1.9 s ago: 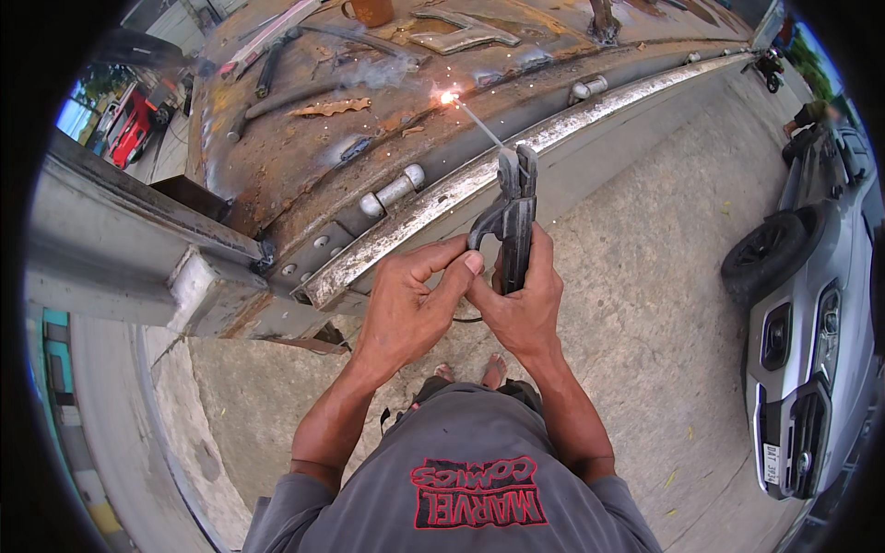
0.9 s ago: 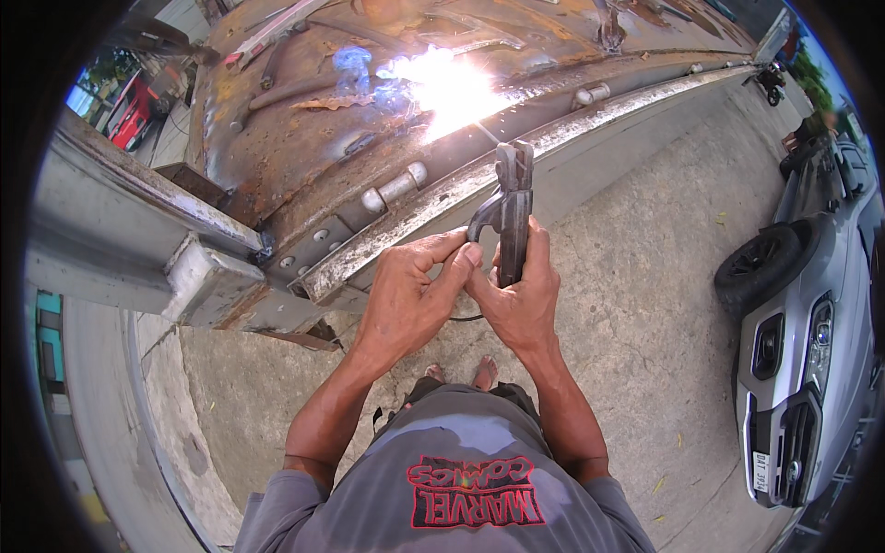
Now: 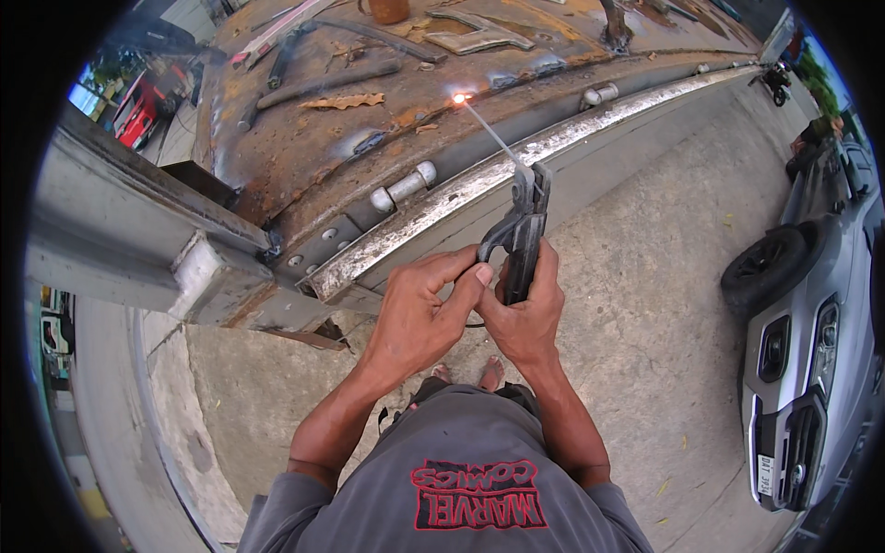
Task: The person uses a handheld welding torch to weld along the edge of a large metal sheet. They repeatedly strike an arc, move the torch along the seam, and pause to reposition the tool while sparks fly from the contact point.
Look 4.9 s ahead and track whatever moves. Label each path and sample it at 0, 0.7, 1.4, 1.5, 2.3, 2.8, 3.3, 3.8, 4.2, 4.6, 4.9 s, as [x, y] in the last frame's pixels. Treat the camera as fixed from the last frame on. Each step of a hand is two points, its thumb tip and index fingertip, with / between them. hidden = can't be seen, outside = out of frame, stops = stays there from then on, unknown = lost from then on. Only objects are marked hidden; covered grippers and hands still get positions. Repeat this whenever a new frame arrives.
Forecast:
black welding electrode holder with rod: [526, 232] [500, 231] [497, 228] [496, 228] [493, 226] [493, 226] [490, 225] [488, 224] [487, 225] [486, 225] [499, 231]
left hand: [485, 272]/[483, 254] [463, 272]/[463, 255] [458, 268]/[456, 250] [455, 269]/[453, 250] [455, 268]/[454, 254] [454, 265]/[454, 256] [453, 266]/[453, 250] [449, 263]/[448, 261] [445, 265]/[443, 258] [444, 265]/[444, 254] [454, 273]/[456, 255]
right hand: [466, 279]/[515, 234] [448, 281]/[496, 232] [444, 279]/[494, 228] [443, 279]/[494, 227] [441, 279]/[490, 229] [441, 277]/[488, 227] [438, 277]/[487, 226] [437, 276]/[484, 226] [435, 277]/[483, 224] [434, 276]/[482, 225] [443, 276]/[488, 234]

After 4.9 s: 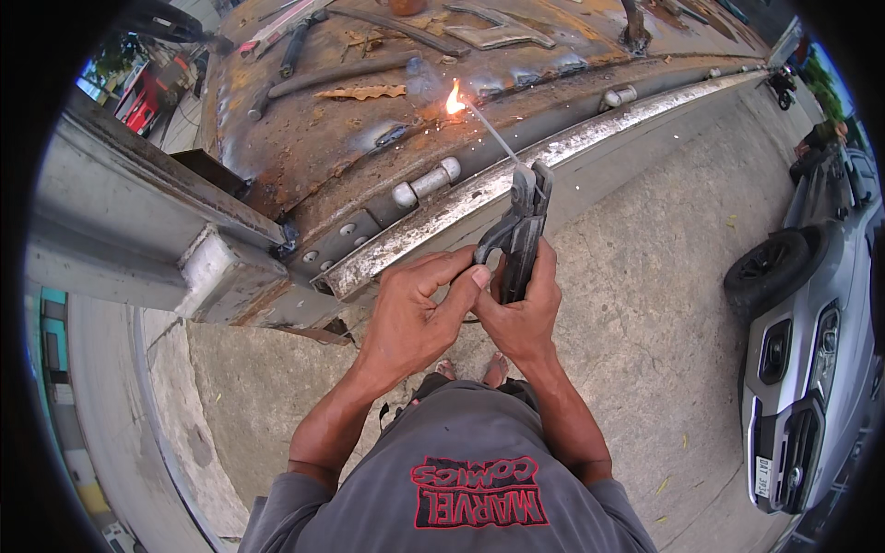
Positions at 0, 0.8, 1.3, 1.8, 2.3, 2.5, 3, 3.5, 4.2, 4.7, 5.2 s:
black welding electrode holder with rod: [524, 231] [511, 226] [509, 226] [512, 229] [501, 267] [490, 274] [503, 279] [496, 288] [450, 313] [427, 323] [427, 296]
left hand: [481, 273]/[481, 254] [475, 267]/[472, 250] [467, 265]/[465, 253] [473, 271]/[474, 253] [457, 315]/[459, 290] [448, 325]/[449, 300] outside outside [374, 392]/[364, 358] [387, 362]/[385, 343] [386, 334]/[382, 314]
right hand: [466, 275]/[512, 233] [456, 274]/[504, 225] [453, 274]/[503, 226] [454, 276]/[507, 228] [441, 306]/[493, 266] [433, 316]/[483, 272] [439, 341]/[491, 280] [436, 349]/[483, 288] [386, 356]/[434, 321] [382, 364]/[426, 313] [380, 334]/[423, 292]

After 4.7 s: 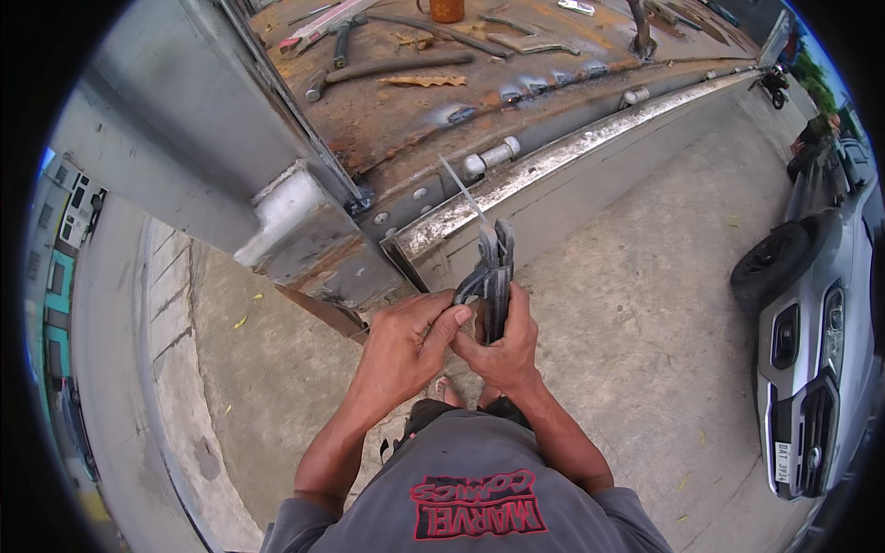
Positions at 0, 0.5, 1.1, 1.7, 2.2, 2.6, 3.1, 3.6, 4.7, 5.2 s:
black welding electrode holder with rod: [496, 281] [497, 255] [485, 250] [450, 265] [436, 267] [433, 262] stops
left hand: [464, 314]/[457, 300] [464, 284]/[454, 271] [439, 281]/[441, 255] [407, 295]/[411, 269] [393, 296]/[396, 271] [389, 291]/[391, 267] stops
right hand: [446, 328]/[490, 277] [447, 296]/[488, 255] [431, 282]/[479, 250] [402, 296]/[451, 262] [388, 296]/[439, 261] [383, 289]/[434, 258] stops

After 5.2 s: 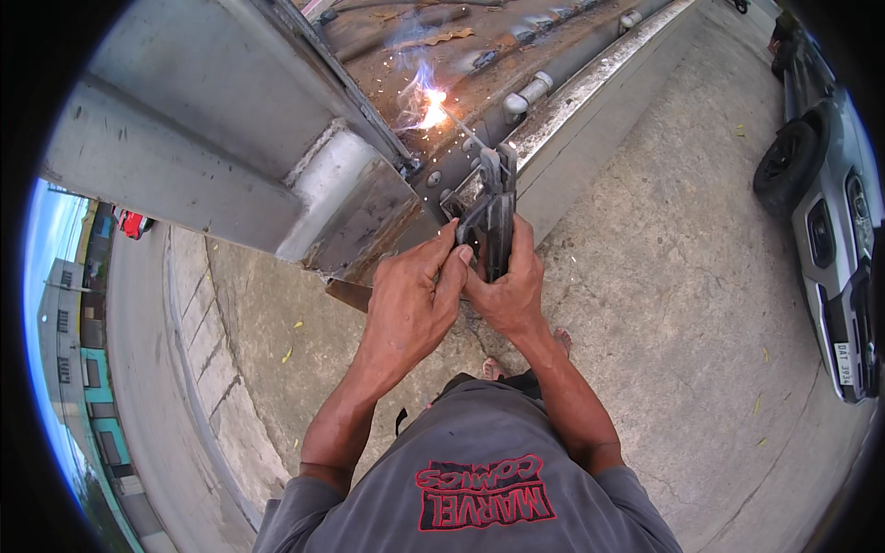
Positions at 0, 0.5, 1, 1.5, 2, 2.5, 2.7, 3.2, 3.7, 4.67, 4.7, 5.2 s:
black welding electrode holder with rod: [498, 213] [495, 210] [492, 207] [489, 203] [489, 206] [516, 246] [521, 248] [552, 242] [521, 246] [465, 249] [466, 251] [459, 240]
left hand: [464, 253]/[453, 228] [463, 247]/[454, 222] [461, 246]/[448, 221] [458, 242]/[447, 217] [458, 247]/[451, 220] [489, 287]/[480, 262] [502, 288]/[494, 270] [551, 280]/[537, 266] [516, 280]/[500, 266] [436, 292]/[425, 272] [437, 292]/[424, 273] [434, 282]/[421, 265]
right hand: [449, 258]/[494, 211] [449, 253]/[492, 207] [446, 252]/[488, 207] [444, 248]/[486, 203] [445, 250]/[485, 207] [464, 292]/[505, 242] [473, 298]/[507, 248] [512, 299]/[530, 252] [486, 308]/[502, 245] [424, 302]/[457, 251] [425, 303]/[458, 253] [422, 295]/[455, 240]

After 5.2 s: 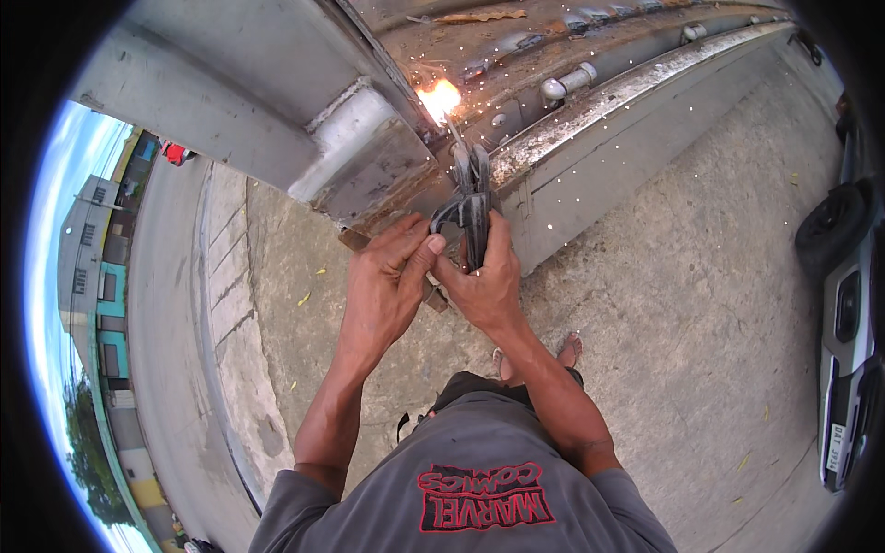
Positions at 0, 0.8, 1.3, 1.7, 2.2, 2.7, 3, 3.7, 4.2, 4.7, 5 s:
black welding electrode holder with rod: [474, 207] [476, 202] [473, 200] [473, 199] [472, 197] [474, 193] [474, 191] [476, 190] [475, 188] stops
left hand: [439, 242]/[432, 224] [443, 238]/[435, 222] [444, 238]/[435, 221] [442, 236]/[434, 220] [442, 233]/[434, 218] [446, 230]/[437, 214] [447, 228]/[438, 213] [450, 229]/[440, 213] [452, 228]/[439, 213] [452, 222]/[439, 209] [452, 219]/[437, 207]

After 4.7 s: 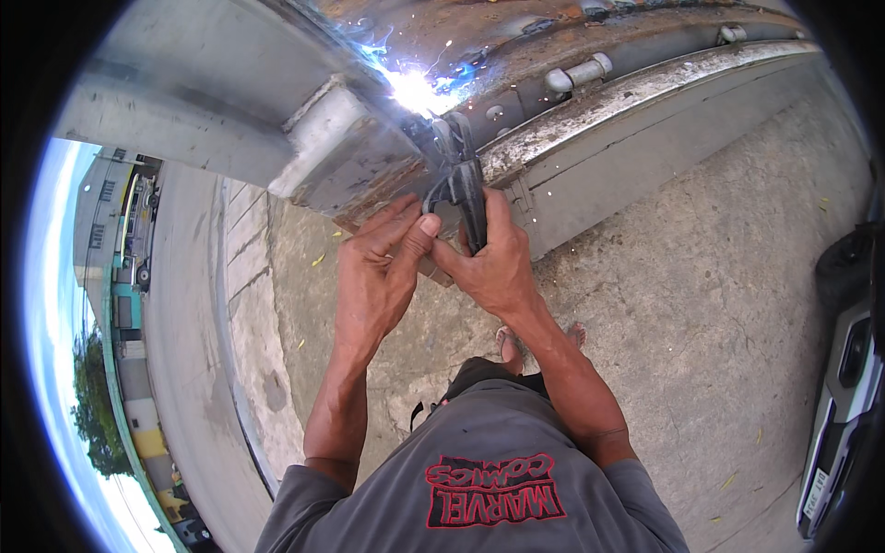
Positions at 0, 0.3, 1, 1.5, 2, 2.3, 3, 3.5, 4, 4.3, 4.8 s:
black welding electrode holder with rod: [463, 181] [463, 179] [464, 177] [474, 175] [540, 288] [522, 343] [604, 353] [653, 348] [736, 299] [820, 206] [780, 86]
left hand: [434, 223]/[427, 205] [434, 220]/[424, 203] [432, 216]/[423, 201] [432, 227]/[422, 210] [473, 381]/[455, 373] [474, 411]/[461, 407] [480, 438]/[475, 435] [508, 416]/[505, 420] [575, 362]/[565, 352] [681, 253]/[668, 231] [761, 85]/[741, 77]
right hand: [424, 241]/[463, 196] [425, 241]/[463, 199] [423, 240]/[462, 204] [424, 241]/[471, 206] [491, 350]/[528, 295] [508, 384]/[531, 339] [584, 371]/[595, 358] [637, 363]/[646, 344] [722, 318]/[721, 294] [809, 222]/[800, 201] [773, 93]/[760, 83]

